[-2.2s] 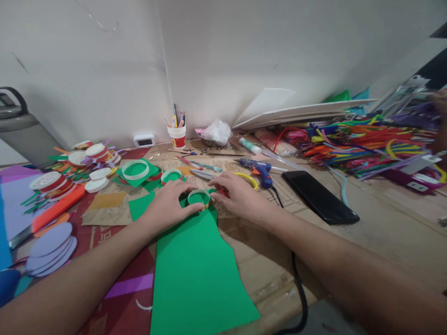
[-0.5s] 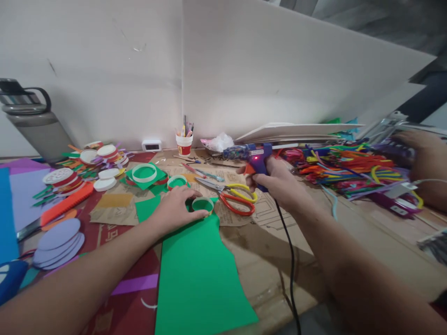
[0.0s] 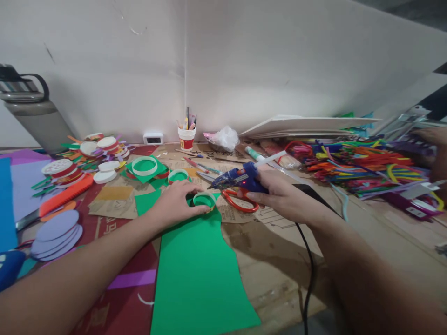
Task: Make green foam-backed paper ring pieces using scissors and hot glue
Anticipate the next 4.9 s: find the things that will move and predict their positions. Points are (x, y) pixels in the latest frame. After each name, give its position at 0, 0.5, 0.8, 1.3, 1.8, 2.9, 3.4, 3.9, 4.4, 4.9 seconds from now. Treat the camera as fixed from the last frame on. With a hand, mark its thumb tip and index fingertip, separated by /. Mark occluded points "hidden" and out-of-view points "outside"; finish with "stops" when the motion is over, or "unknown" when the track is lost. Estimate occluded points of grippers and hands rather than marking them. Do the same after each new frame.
blue hot glue gun: (242, 179) (231, 188) (227, 190) (226, 192) (221, 193) (223, 191) (220, 192) (226, 194) stops
right hand: (245, 192)/(239, 186) (234, 200)/(235, 201) (232, 201)/(233, 202) (234, 204)/(232, 203) (227, 203)/(227, 202) (228, 203)/(227, 198) (226, 203)/(225, 199) (238, 207)/(229, 204) (236, 207)/(230, 206) (239, 205)/(230, 200)

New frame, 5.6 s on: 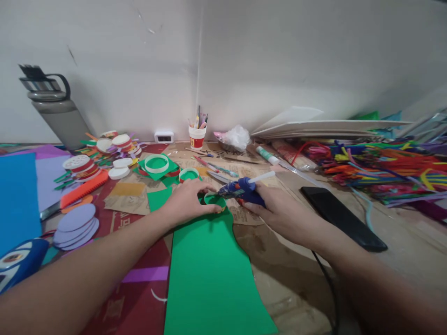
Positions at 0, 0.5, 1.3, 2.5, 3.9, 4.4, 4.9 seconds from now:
right hand: (246, 200)/(247, 198) (242, 196)/(244, 196) (249, 200)/(240, 194) (248, 202)/(238, 198) (244, 200)/(239, 196) (238, 202)/(236, 196) (238, 201)/(235, 194)

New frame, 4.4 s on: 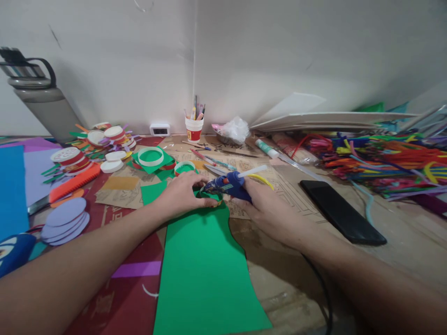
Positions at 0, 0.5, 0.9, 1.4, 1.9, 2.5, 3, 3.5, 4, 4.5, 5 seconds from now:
right hand: (234, 195)/(231, 189) (234, 194)/(231, 188) (233, 195)/(231, 188) (234, 195)/(230, 189) (234, 194)/(231, 189) (233, 195)/(231, 190) (233, 196)/(231, 191) (232, 195)/(230, 191) (234, 195)/(231, 190) (237, 194)/(234, 190) (245, 195)/(238, 191)

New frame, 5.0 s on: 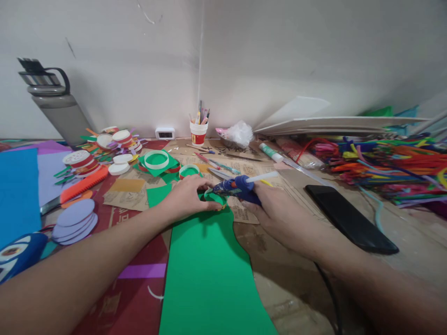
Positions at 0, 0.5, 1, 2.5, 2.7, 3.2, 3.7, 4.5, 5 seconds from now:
right hand: (250, 198)/(243, 195) (252, 200)/(244, 202) (241, 202)/(237, 201) (251, 198)/(245, 194) (249, 198)/(244, 193) stops

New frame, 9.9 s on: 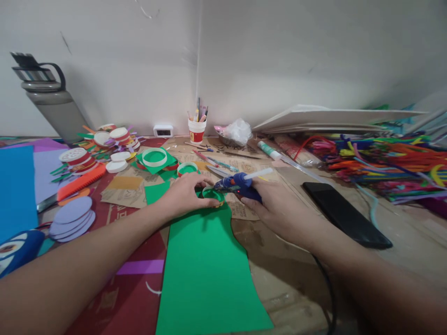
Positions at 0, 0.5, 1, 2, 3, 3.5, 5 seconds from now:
blue hot glue gun: (237, 184) (240, 183) (239, 183) (240, 182) (243, 181) (245, 176) (263, 158)
large green foam sheet: (207, 269) (207, 269) (207, 269) (207, 269) (215, 266) (229, 257) (243, 185)
red and white paper ring: (213, 197) (213, 197) (213, 197) (213, 196) (214, 199) (208, 202) (229, 195)
left hand: (220, 204)/(213, 187) (220, 204)/(213, 188) (220, 203)/(212, 188) (220, 204)/(213, 188) (205, 196)/(206, 193) (193, 201)/(192, 198) (250, 228)/(245, 238)
right hand: (244, 194)/(240, 192) (246, 194)/(242, 192) (244, 193)/(242, 190) (245, 193)/(241, 189) (246, 192)/(243, 188) (248, 189)/(244, 181) (259, 169)/(256, 169)

